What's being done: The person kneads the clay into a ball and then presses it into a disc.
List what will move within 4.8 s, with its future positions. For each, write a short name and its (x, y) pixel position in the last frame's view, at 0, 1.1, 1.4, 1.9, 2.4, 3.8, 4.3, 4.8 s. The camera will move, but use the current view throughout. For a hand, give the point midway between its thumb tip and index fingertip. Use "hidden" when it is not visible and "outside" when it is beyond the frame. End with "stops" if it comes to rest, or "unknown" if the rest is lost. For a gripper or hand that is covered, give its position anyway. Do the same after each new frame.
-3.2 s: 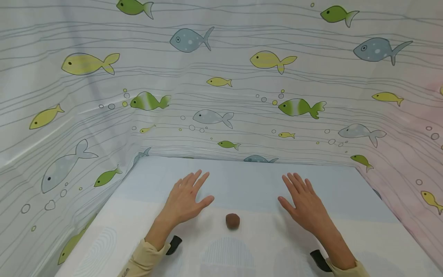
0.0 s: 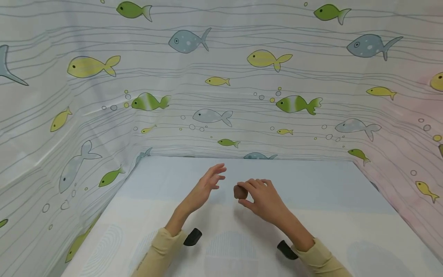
brown clay lump: (240, 192) (230, 184) (225, 183) (225, 185) (238, 184) (223, 187) (227, 187) (230, 189)
left hand: (218, 170) (227, 163) (223, 161) (221, 163) (232, 170) (218, 157) (223, 160) (229, 165)
right hand: (235, 195) (225, 186) (223, 182) (223, 177) (238, 167) (223, 180) (227, 179) (233, 175)

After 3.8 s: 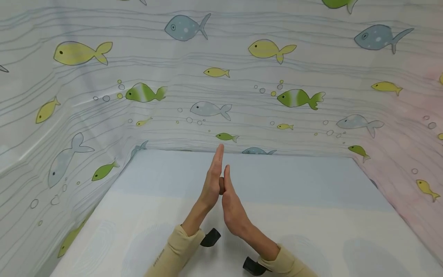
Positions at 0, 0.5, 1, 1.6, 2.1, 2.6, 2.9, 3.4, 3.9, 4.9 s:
brown clay lump: (221, 185) (226, 186) (229, 188) (242, 188) (248, 186) (243, 185) (237, 185) (227, 186) (239, 184) (229, 183)
left hand: (217, 154) (222, 157) (228, 162) (237, 169) (242, 172) (237, 166) (227, 160) (214, 156) (229, 162) (217, 155)
right hand: (222, 178) (226, 177) (232, 173) (249, 162) (256, 158) (253, 160) (245, 164) (238, 171) (254, 159) (241, 165)

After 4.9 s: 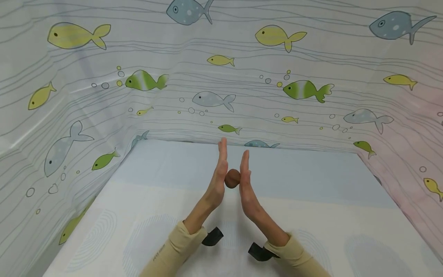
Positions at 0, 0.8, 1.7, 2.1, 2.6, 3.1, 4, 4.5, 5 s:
brown clay lump: (233, 178) (240, 181) (256, 182) (252, 182) (243, 181) (237, 182) (250, 182) (238, 183) (224, 184)
left hand: (220, 150) (231, 158) (247, 172) (244, 168) (235, 159) (230, 155) (243, 163) (229, 157) (214, 149)
right hand: (245, 160) (250, 155) (272, 143) (264, 147) (248, 155) (243, 157) (263, 150) (250, 156) (229, 167)

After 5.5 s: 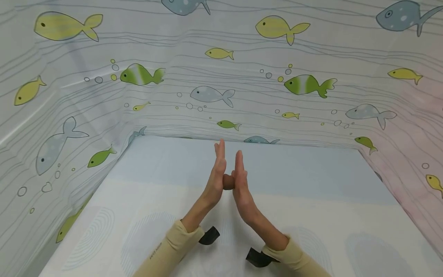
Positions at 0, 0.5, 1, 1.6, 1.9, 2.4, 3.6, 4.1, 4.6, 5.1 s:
brown clay lump: (228, 182) (242, 180) (236, 181) (232, 181) (237, 181) (247, 182) (239, 181) (226, 185) (233, 185) (247, 185)
left hand: (219, 150) (232, 156) (227, 153) (222, 151) (230, 155) (239, 161) (232, 157) (218, 150) (227, 155) (239, 162)
right hand: (238, 161) (253, 151) (245, 155) (244, 159) (252, 155) (260, 150) (248, 155) (233, 167) (241, 162) (259, 151)

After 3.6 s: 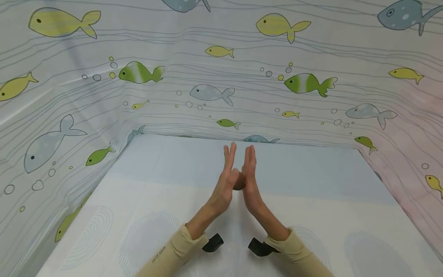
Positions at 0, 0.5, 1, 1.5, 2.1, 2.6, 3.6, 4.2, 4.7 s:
brown clay lump: (239, 181) (225, 185) (233, 185) (247, 184) (241, 182) (237, 182) (253, 182) (238, 184) (232, 184)
left hand: (232, 156) (218, 149) (227, 155) (239, 162) (231, 156) (229, 154) (246, 165) (232, 155) (226, 151)
right hand: (248, 154) (233, 167) (241, 161) (260, 151) (253, 152) (250, 155) (269, 145) (247, 154) (239, 160)

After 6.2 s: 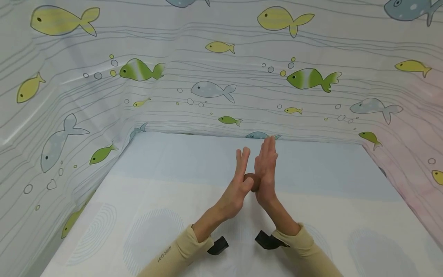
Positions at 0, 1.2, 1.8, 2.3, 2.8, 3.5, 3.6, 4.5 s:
brown clay lump: (253, 182) (239, 183) (251, 183) (246, 181) (243, 186) (251, 184) (252, 182) (238, 185)
left hand: (245, 163) (231, 153) (246, 164) (244, 162) (238, 157) (246, 163) (248, 165) (231, 151)

